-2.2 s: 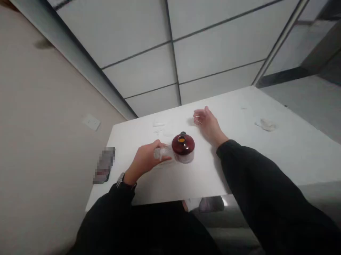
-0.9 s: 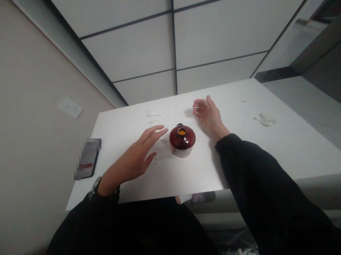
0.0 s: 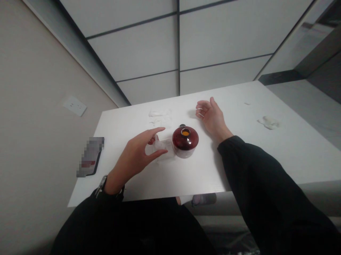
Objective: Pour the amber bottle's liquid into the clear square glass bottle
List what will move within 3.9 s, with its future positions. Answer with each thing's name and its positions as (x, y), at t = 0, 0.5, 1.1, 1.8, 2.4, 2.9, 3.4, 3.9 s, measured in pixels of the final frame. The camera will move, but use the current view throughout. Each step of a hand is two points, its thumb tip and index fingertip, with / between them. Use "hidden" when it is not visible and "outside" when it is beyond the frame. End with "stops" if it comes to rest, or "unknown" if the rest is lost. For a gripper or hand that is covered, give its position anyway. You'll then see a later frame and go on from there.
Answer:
clear square glass bottle: hidden (144, 153) (144, 153) (144, 153) (131, 159) (141, 157) (130, 168) (129, 185)
clear pump cap with tube: (157, 145) (151, 138) (135, 119) (158, 119) stops
left hand: (165, 148)/(164, 129) (155, 141)/(159, 129) (141, 120)/(138, 117) (138, 126)/(138, 118) (133, 174)/(136, 141) (147, 171)/(140, 148) (139, 179)/(131, 157) (139, 194)/(131, 168)
right hand: (212, 95)/(200, 105) (213, 93)/(199, 104) (212, 94)/(199, 104) (209, 95)/(200, 106) (201, 102)/(194, 111) (187, 117)/(181, 129) (198, 135)/(180, 130) (194, 152)/(181, 129)

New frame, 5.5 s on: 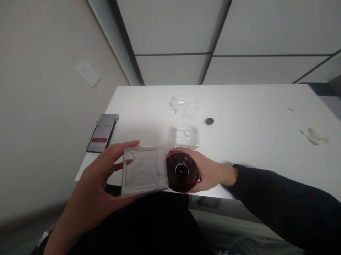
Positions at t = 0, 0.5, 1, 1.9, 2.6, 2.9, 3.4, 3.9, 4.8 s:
clear square glass bottle: (144, 170) (145, 171) (142, 173) (142, 179) stops
left hand: (148, 183)/(138, 144) (140, 186)/(134, 146) (139, 185)/(139, 146) (140, 202)/(147, 145) (143, 208)/(152, 148) (147, 202)/(144, 152) (146, 200)/(147, 155) (149, 203)/(151, 157) (144, 205)/(152, 162)

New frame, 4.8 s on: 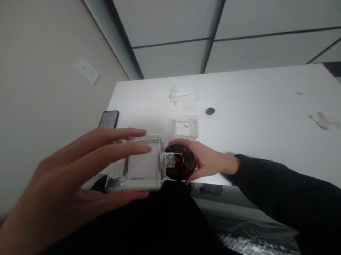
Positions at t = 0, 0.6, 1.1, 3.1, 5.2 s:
clear square glass bottle: (137, 164) (137, 164) (138, 164) hidden (152, 167)

